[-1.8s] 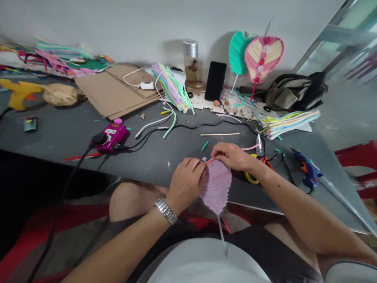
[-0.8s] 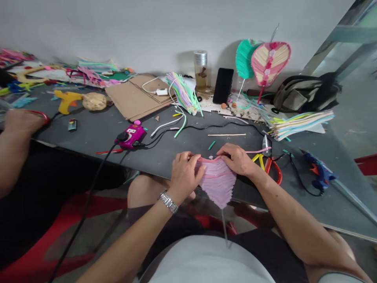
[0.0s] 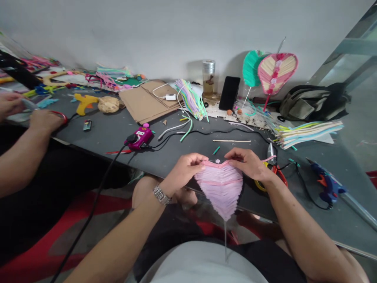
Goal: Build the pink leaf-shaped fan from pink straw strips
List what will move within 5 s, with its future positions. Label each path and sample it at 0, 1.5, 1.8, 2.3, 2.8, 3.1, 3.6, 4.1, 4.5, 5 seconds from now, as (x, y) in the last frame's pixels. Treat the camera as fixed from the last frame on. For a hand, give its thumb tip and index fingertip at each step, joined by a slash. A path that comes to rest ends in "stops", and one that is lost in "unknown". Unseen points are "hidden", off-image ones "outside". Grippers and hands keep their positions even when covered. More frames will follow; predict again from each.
pink leaf-shaped fan: (220, 187) (224, 186) (223, 184) (223, 184) (216, 180) (216, 184) (213, 179) (214, 185) (214, 191) (215, 195)
long pink straw strip: (266, 160) (272, 158) (272, 159) (272, 161) (274, 160) (275, 164) (259, 158) (251, 152) (242, 149) (244, 154)
left hand: (206, 167)/(209, 161) (210, 161)/(209, 161) (211, 160)/(208, 161) (212, 155)/(210, 160) (213, 152)/(210, 156) (211, 157)/(209, 161) (210, 150)/(208, 152) (217, 160)/(218, 160) (217, 167)/(216, 169) (217, 171)/(216, 173)
right hand: (229, 162)/(226, 160) (232, 159)/(230, 157) (232, 159)/(231, 157) (232, 159)/(230, 157) (234, 157)/(232, 158) (233, 161)/(230, 162) (231, 162)/(228, 158) (225, 164)/(225, 161) (222, 168)/(219, 167) (222, 172)/(221, 174)

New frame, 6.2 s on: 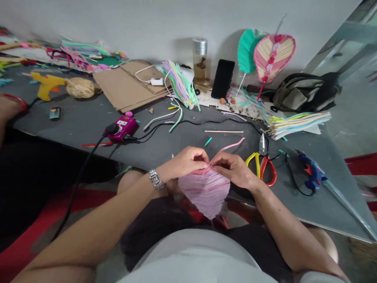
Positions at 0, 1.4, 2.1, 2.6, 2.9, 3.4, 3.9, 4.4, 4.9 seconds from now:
pink leaf-shaped fan: (206, 191) (208, 191) (209, 191) (210, 193) (211, 193) (211, 191) (211, 192) (213, 192) (214, 194)
long pink straw strip: (231, 145) (238, 150) (238, 145) (236, 147) (240, 150) (254, 151) stops
left hand: (207, 166)/(207, 167) (210, 165)/(211, 166) (213, 166)/(212, 170) (213, 168)/(212, 170) (214, 168)/(213, 170) (217, 168)/(215, 171) (217, 169)/(215, 170) (217, 168)/(216, 170) (219, 170)/(217, 173)
right hand: (211, 169)/(211, 168) (214, 169)/(216, 169) (219, 169)/(217, 168) (217, 172)/(218, 171) (219, 172)/(221, 172) (225, 163)/(220, 168) (227, 165)/(221, 170) stops

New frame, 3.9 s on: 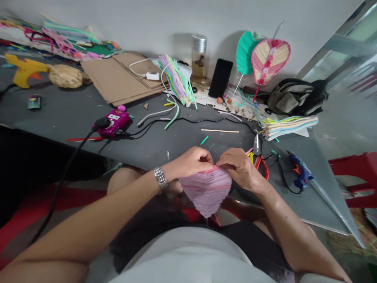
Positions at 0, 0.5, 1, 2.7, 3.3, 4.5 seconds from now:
pink leaf-shaped fan: (206, 190) (208, 190) (209, 192) (193, 202) (200, 206) (203, 218)
red and yellow scissors: (257, 157) (257, 157) (257, 157) (248, 227) (250, 240) (247, 244)
long pink straw strip: (249, 151) (249, 151) (249, 151) (228, 164) (239, 168) (248, 188)
left hand: (213, 167)/(211, 169) (213, 166)/(212, 169) (215, 168)/(213, 171) (199, 177)/(196, 179) (206, 181)/(202, 183) (210, 195)/(208, 197)
right hand: (223, 164)/(216, 168) (224, 162)/(218, 167) (223, 164)/(218, 170) (269, 269)/(239, 229) (266, 277)/(236, 239) (242, 263)/(239, 243)

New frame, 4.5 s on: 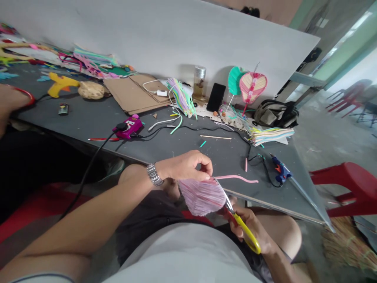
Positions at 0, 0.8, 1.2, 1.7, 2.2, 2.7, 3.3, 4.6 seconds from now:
pink leaf-shaped fan: (203, 195) (203, 191) (199, 184) (192, 160) (210, 151) (211, 175) (216, 181) (225, 188)
red and yellow scissors: (236, 218) (228, 216) (227, 200) (230, 151) (232, 150) stops
long pink straw strip: (237, 177) (231, 172) (233, 169) (222, 141) stops
left hand: (208, 178)/(207, 180) (208, 173)/(207, 176) (204, 165)/(201, 168) (190, 142)/(188, 150) (195, 159)/(199, 165) (208, 195)/(211, 195) (232, 175)/(247, 162) (238, 172)/(236, 173)
right hand: (232, 231)/(231, 225) (222, 226)/(222, 226) (217, 209)/(225, 211) (229, 155)/(234, 157) (233, 155)/(236, 154) (215, 192)/(215, 201) (230, 190)/(231, 193) (236, 173)/(234, 172)

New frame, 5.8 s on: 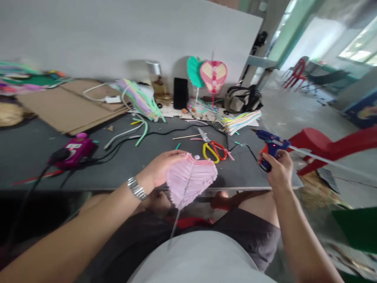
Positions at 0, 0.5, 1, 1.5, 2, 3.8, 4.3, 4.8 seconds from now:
pink leaf-shaped fan: (189, 179) (191, 181) (191, 183) (190, 183) (190, 184) (169, 171) (168, 172) (181, 174)
blue glue gun: (273, 145) (233, 173) (223, 175) (223, 175) (222, 175) (260, 159) stops
thin wooden stick: (186, 137) (186, 137) (186, 137) (186, 137) (186, 137) (186, 137) (185, 133) (189, 130)
left hand: (191, 157)/(189, 156) (196, 156)/(196, 160) (198, 158)/(197, 160) (198, 158)/(197, 161) (198, 158)/(196, 161) (168, 150)/(170, 151) (178, 153)/(178, 157) (179, 169)/(181, 166)
right hand: (261, 150)/(265, 152) (222, 181)/(224, 182) (217, 181)/(224, 187) stops

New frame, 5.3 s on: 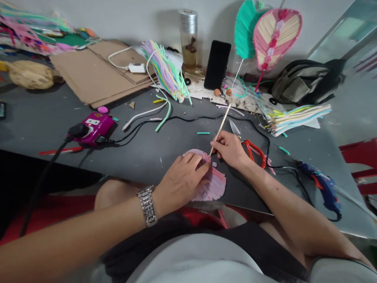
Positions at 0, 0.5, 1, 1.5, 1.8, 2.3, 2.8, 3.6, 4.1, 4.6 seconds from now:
thin wooden stick: (220, 130) (218, 126) (216, 128) (225, 129) (237, 143) (236, 145) (236, 151) (222, 129) (214, 127) (213, 129)
right hand: (211, 143)/(214, 144) (208, 143)/(212, 145) (208, 144)/(212, 144) (210, 146)/(213, 147) (214, 149)/(218, 154) (214, 151)/(217, 156) (215, 155)/(215, 158) (211, 145)/(215, 147) (208, 145)/(211, 146) (209, 147)/(211, 149)

